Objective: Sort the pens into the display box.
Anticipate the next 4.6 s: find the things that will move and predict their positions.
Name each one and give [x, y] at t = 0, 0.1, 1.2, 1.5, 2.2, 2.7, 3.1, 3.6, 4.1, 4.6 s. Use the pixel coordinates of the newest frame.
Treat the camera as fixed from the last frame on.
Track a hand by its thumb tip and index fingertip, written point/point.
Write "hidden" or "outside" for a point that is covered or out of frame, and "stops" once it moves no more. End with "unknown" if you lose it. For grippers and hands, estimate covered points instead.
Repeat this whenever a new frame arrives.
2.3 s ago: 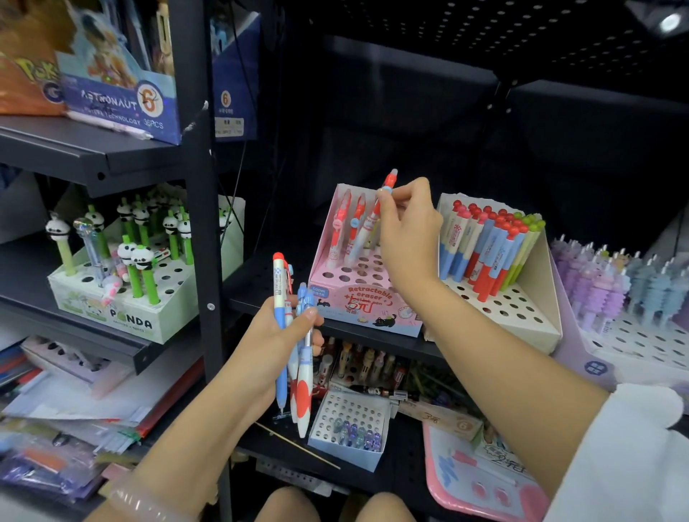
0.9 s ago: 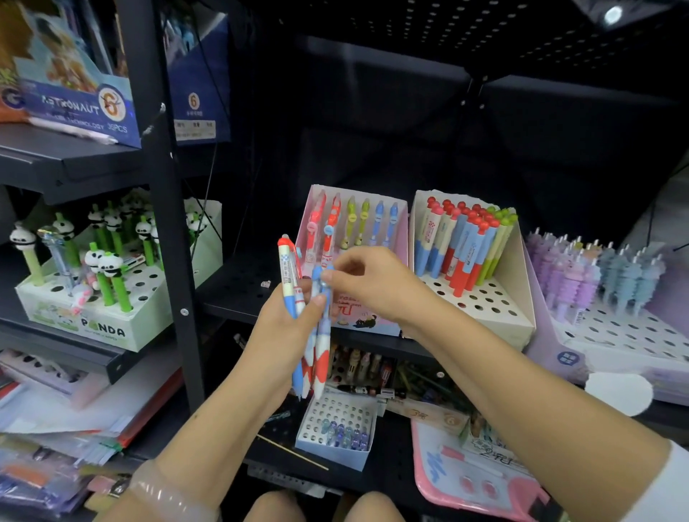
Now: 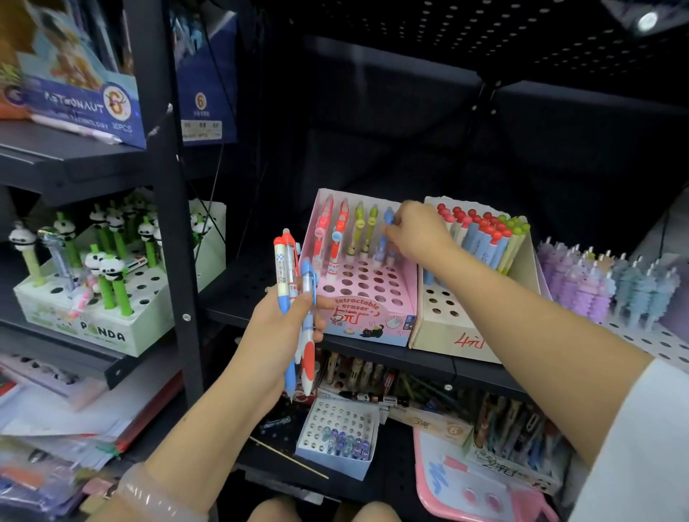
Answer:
blue and white pen with red grip: [308, 328] [310, 326] [398, 240] stops
red and white retractable pen: [294, 282] [295, 285] [301, 293] [295, 295] [345, 230] [336, 254] stops
cream and blue pen with red cap: [285, 312] [287, 314] [286, 324] [279, 321] [263, 333] [274, 335] [358, 321] [456, 239] [442, 258] [443, 257]
left hand: [310, 287]/[319, 283] [313, 288]/[323, 281] [304, 284]/[326, 288] [297, 283]/[311, 293] [282, 293]/[299, 298] [284, 302]/[292, 314] [373, 298]/[391, 309] [403, 307]/[418, 284] [402, 316]/[421, 300] [481, 388]/[505, 380]
right hand: [392, 220]/[394, 224] [388, 211]/[395, 208] [407, 213]/[410, 213] [417, 227]/[415, 231] [354, 187]/[353, 187] [329, 242]/[339, 231] [358, 267]/[360, 291] [462, 203]/[468, 212] [452, 232]/[453, 242] [479, 328]/[473, 341]

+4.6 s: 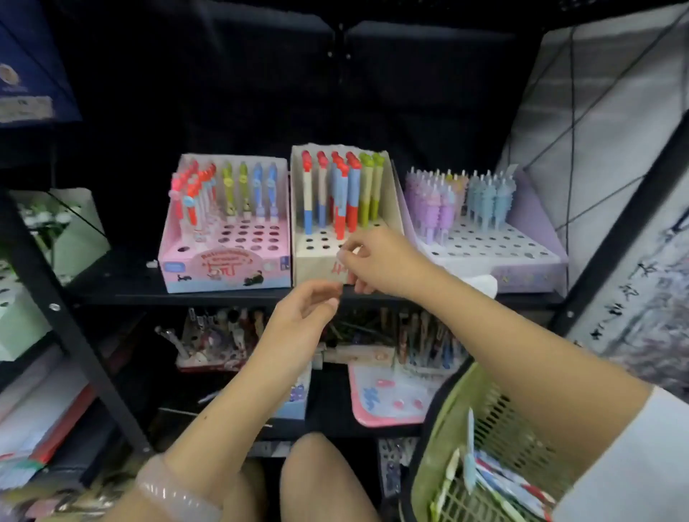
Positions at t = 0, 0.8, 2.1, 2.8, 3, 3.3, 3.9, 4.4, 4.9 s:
blue and white pen with red grip: hidden hidden [477, 426] [284, 318] [234, 303] [216, 189] [239, 191] [196, 175] [196, 175]
green and white retractable pen: hidden hidden [411, 363] [275, 310] [237, 295] [181, 262] [192, 260] [207, 248] [213, 225]
pink and white retractable pen: hidden hidden [404, 375] [258, 339] [223, 326] [170, 293] [169, 294] [175, 284] [171, 257]
blue and white pen with red grip: hidden hidden [398, 398] [243, 356] [209, 347] [159, 316] [159, 312] [171, 300] [162, 275]
left hand: [336, 297]/[350, 283] [479, 424]/[505, 428] [420, 358]/[432, 366] [306, 322]/[306, 324] [264, 312]/[255, 328] [187, 260]/[210, 279] [185, 271]/[200, 276] [196, 266]/[194, 263] [192, 252]/[197, 259]
right hand: [336, 249]/[336, 262] [500, 506]/[505, 463] [420, 391]/[406, 420] [287, 274]/[282, 291] [253, 251]/[264, 261] [248, 149]/[248, 145] [254, 179]/[265, 172] [197, 219]/[214, 224] [203, 200]/[219, 210]

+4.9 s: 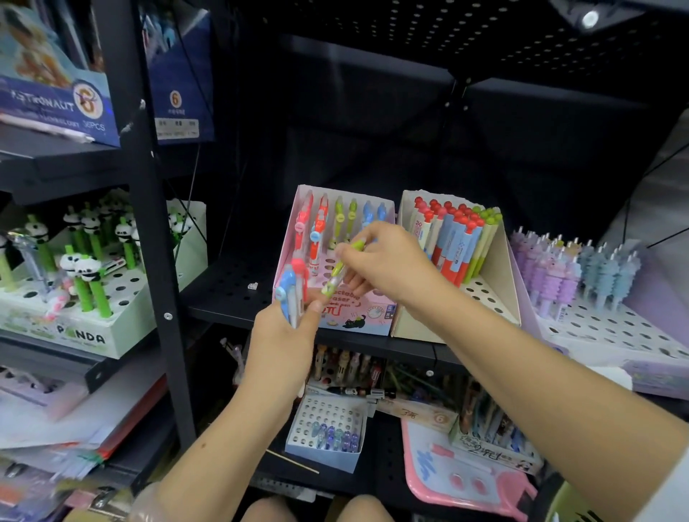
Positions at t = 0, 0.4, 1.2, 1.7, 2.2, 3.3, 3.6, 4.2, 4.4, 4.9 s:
green and white retractable pen: [341, 269] [356, 216] hidden hidden hidden [349, 231] [349, 231] [349, 231] hidden hidden
pink and white retractable pen: [298, 296] [279, 319] [289, 329] [306, 220] [299, 245] [298, 245] [298, 245] [298, 245] hidden hidden
blue and white pen with red grip: [287, 312] [268, 340] [266, 344] [250, 357] [263, 335] [382, 237] [380, 238] [412, 266] hidden hidden
left hand: [317, 293]/[323, 303] [285, 292]/[290, 294] [293, 290]/[301, 312] [278, 300]/[283, 316] [271, 297]/[290, 301] [319, 310]/[327, 283] [327, 314]/[336, 283] [509, 470]/[535, 462] outside outside
right hand: [335, 243]/[348, 255] [358, 179]/[370, 175] [304, 226]/[302, 236] [305, 177]/[313, 170] [291, 221]/[302, 203] [391, 210]/[392, 209] [386, 238]/[385, 231] [536, 474]/[521, 470] outside outside

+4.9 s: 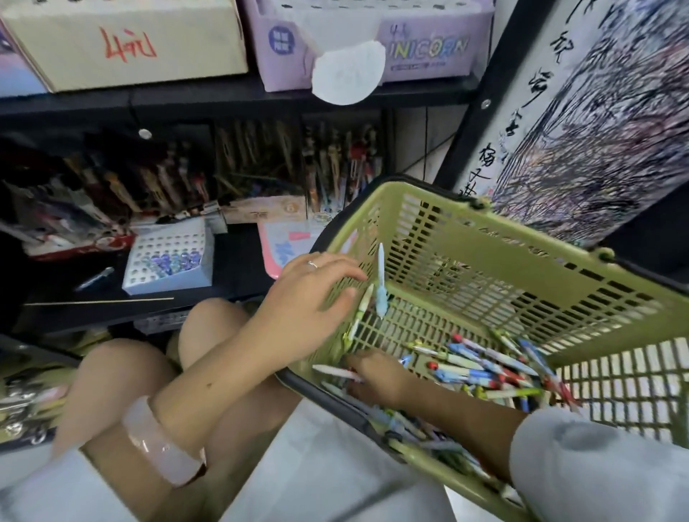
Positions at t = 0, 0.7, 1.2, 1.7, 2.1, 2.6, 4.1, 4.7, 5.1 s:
pink unicorn pen: [339, 372] [379, 400] [375, 387] [404, 317] [462, 226] [487, 211] outside outside outside
blue and white pen with red grip: [366, 378] [366, 378] [364, 379] [396, 325] [458, 207] [495, 189] [242, 14] outside outside
blue unicorn pen: hidden hidden [384, 403] [394, 335] [430, 233] [455, 229] [249, 115] outside outside
purple unicorn pen: hidden hidden hidden [431, 394] [405, 303] [366, 234] [190, 24] outside outside
lime green and cream pen: hidden hidden hidden [431, 411] [392, 303] [339, 296] [226, 153] [169, 11] [164, 25]
left hand: [354, 282]/[368, 272] [347, 286]/[358, 274] [347, 283]/[355, 274] [350, 279]/[360, 271] [424, 291]/[415, 257] [370, 263]/[375, 256] [240, 82]/[263, 109] outside outside
right hand: [351, 380]/[353, 374] [387, 428]/[379, 387] [391, 428]/[377, 395] [393, 358]/[382, 324] [414, 237]/[409, 219] [432, 225]/[450, 191] outside outside outside

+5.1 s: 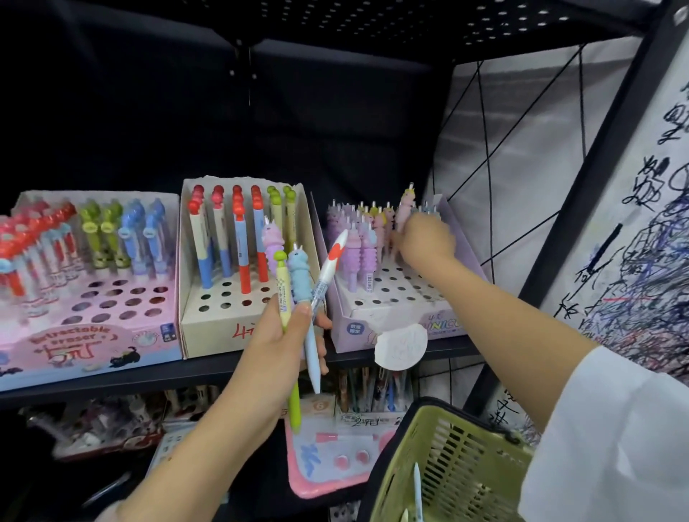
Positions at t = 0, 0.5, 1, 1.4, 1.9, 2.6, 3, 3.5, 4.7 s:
pink unicorn pen: [403, 215] [388, 222] [389, 231] stops
blue and white pen with red grip: [325, 276] [321, 277] [306, 275] [264, 277] [261, 252] [125, 230] [127, 256] stops
blue unicorn pen: [307, 312] [302, 314] [286, 316] [240, 322] [156, 324] [32, 341] outside [46, 366] [450, 225]
purple unicorn pen: [273, 256] [270, 258] [252, 256] [194, 267] [112, 280] outside outside [23, 309] [337, 293]
lime green and cream pen: [289, 339] [284, 338] [270, 342] [229, 351] [155, 361] [46, 394] [12, 408] [32, 407] [313, 349]
left hand: [302, 298]/[321, 294] [299, 299]/[319, 301] [285, 299]/[302, 292] [240, 298]/[257, 292] [182, 321]/[175, 325] [66, 328]/[90, 332] [27, 344]/[50, 353] [52, 339]/[94, 336] [338, 312]/[342, 320]
right hand: [401, 221]/[409, 228] [402, 209]/[396, 183] [394, 213]/[392, 191] [299, 282]/[274, 267] [241, 268]/[245, 269] [140, 184]/[139, 186] [119, 227]/[139, 236] [40, 292]/[50, 314] [453, 194]/[463, 192]

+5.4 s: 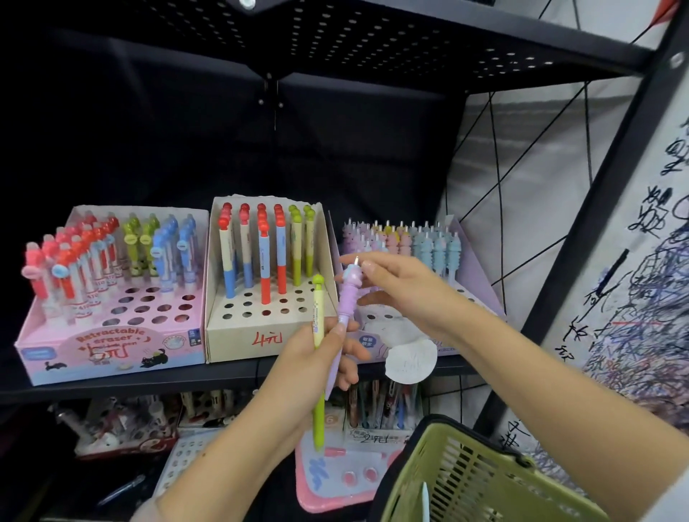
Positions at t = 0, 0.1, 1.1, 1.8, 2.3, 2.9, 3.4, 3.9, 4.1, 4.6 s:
purple unicorn pen: [343, 321] [338, 323] [373, 283] [360, 297] [360, 297] [360, 297] hidden hidden hidden hidden
lime green and cream pen: [319, 362] [312, 367] [281, 363] [329, 231] [314, 232] [306, 249] hidden hidden hidden hidden
left hand: [341, 320]/[358, 324] [336, 319]/[355, 324] [278, 328]/[299, 325] [262, 333]/[269, 301] [243, 341]/[252, 316] [258, 360]/[269, 335] outside outside outside outside
right hand: [359, 264]/[339, 264] [349, 270]/[332, 267] [369, 263]/[378, 252] [330, 197]/[341, 212] [315, 198]/[326, 210] [313, 239]/[320, 260] outside outside outside outside

